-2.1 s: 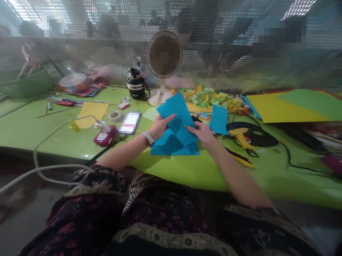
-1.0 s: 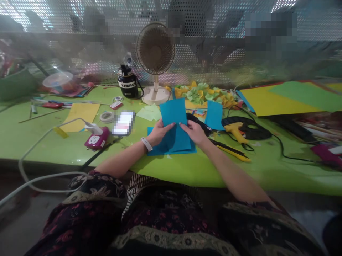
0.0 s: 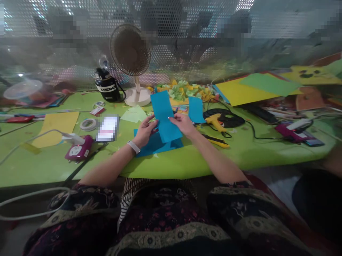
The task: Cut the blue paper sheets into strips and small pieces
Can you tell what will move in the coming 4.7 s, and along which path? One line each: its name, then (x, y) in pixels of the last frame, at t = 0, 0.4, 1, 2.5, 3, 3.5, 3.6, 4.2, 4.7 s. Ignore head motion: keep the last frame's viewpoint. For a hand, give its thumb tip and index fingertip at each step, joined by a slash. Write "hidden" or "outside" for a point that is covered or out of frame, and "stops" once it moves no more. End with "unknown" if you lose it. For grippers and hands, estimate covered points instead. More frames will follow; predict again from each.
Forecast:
blue paper strips: (166, 117) (198, 98) (195, 110) stops
small blue paper sheet: (158, 144) (158, 144) (158, 144) (159, 134) (149, 126) (148, 125) (148, 124) (151, 123) (157, 120)
left hand: (159, 120)/(156, 116) (158, 119)/(156, 114) (152, 126)/(150, 120) (161, 140)/(164, 132) (168, 156)/(166, 135) (168, 157)/(164, 136) (168, 157)/(164, 136) (168, 156)/(164, 136) (165, 156)/(165, 134)
right hand: (167, 117)/(174, 122) (196, 101)/(200, 103) (186, 111)/(187, 109) (171, 131)/(177, 133) (170, 143)/(165, 131) (169, 151)/(164, 134) (169, 152)/(164, 134) stops

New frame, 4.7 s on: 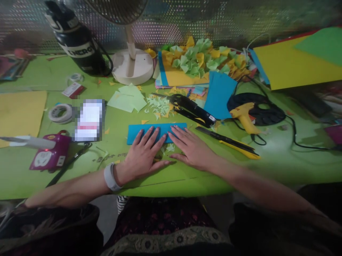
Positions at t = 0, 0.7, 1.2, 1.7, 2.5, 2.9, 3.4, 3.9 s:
left hand: (168, 162)/(168, 134) (168, 162)/(168, 134) (171, 163)/(167, 134) (170, 163)/(166, 133) (143, 161)/(140, 130) (142, 161)/(140, 130) (142, 159)/(140, 130) (164, 143)/(154, 142)
right hand: (169, 157)/(166, 132) (169, 157)/(165, 132) (172, 154)/(167, 132) (166, 153)/(164, 130) (177, 157)/(178, 128) (142, 160)/(146, 132) (178, 146)/(180, 132) (160, 140)/(169, 139)

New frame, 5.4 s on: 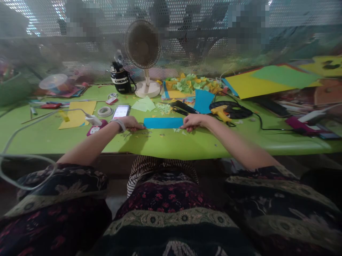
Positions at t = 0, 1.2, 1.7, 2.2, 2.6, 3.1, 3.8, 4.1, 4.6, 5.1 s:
yellow and black utility knife: hidden (208, 125) (201, 124) (201, 124) (201, 125) (201, 125) (201, 125) (200, 124) (191, 124) (192, 126)
left hand: (146, 131)/(134, 129) (170, 128)/(169, 116) stops
right hand: (178, 131)/(185, 128) (202, 127)/(203, 125) (196, 126)/(195, 123) (198, 127)/(196, 124) (197, 127)/(195, 124) (197, 127)/(195, 125) (196, 127)/(195, 125) (196, 126)/(195, 123) (190, 125)/(188, 122) (189, 128)/(186, 125)

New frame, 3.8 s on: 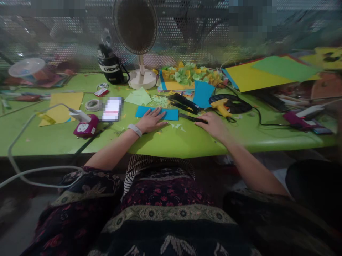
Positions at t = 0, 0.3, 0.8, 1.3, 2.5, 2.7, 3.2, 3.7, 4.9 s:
small blue paper sheet: (157, 114) (157, 113) (157, 113) (157, 113) (158, 113) (159, 113) (165, 114) (165, 115) (163, 115)
yellow and black utility knife: (200, 120) (199, 119) (190, 119) (191, 121) (189, 124) (188, 123) (194, 121) (192, 122) (181, 122)
left hand: (167, 123)/(165, 111) (167, 123)/(165, 112) (167, 123)/(165, 111) (167, 123)/(166, 113) (167, 123)/(167, 113) (170, 123)/(167, 112) (161, 118)/(164, 112) (160, 119)/(163, 113) (150, 116)/(153, 114)
right hand: (195, 122)/(193, 119) (194, 121)/(194, 118) (189, 120)/(187, 116) (187, 122)/(184, 120) (185, 125)/(183, 123) (187, 124)/(184, 122) (191, 123)/(188, 121) (188, 123)/(185, 122) (179, 124)/(177, 123)

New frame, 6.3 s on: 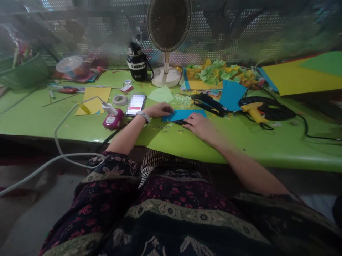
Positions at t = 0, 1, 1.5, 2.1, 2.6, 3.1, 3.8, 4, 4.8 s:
small blue paper sheet: (183, 115) (186, 114) (198, 108) (234, 94) stops
yellow and black utility knife: (183, 122) (192, 133) stops
large blue paper sheet: hidden hidden hidden hidden (187, 81) (194, 85) (190, 81) (189, 81) (201, 61)
left hand: (170, 115)/(173, 114) (172, 119)/(168, 113) (176, 101)/(173, 92) (175, 102)/(171, 98) (180, 73)/(176, 68) (193, 93)/(195, 86) (189, 87)/(190, 88) (191, 84)/(191, 85) unknown
right hand: (184, 125)/(182, 125) (193, 114)/(192, 108) (201, 106)/(206, 111) (238, 87)/(238, 87) (190, 91)/(193, 87) (205, 79)/(200, 74) (200, 86)/(195, 86) (198, 86)/(195, 89) (213, 50)/(208, 52)

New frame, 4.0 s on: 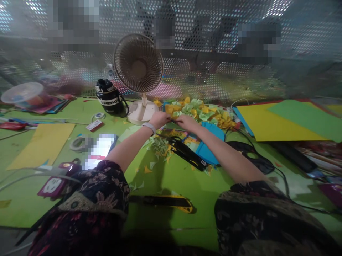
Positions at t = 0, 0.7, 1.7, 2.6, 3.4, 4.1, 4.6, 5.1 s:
large blue paper sheet: (167, 115) (177, 101) (145, 164) (160, 179) (164, 169) (166, 153) (159, 159) (159, 166)
right hand: (176, 123)/(174, 124) (187, 94)/(183, 94) (177, 199)/(173, 190) (193, 211)/(191, 180) (175, 178)/(181, 167) (185, 156)/(205, 134) (179, 162)/(183, 149) (184, 164)/(196, 169)

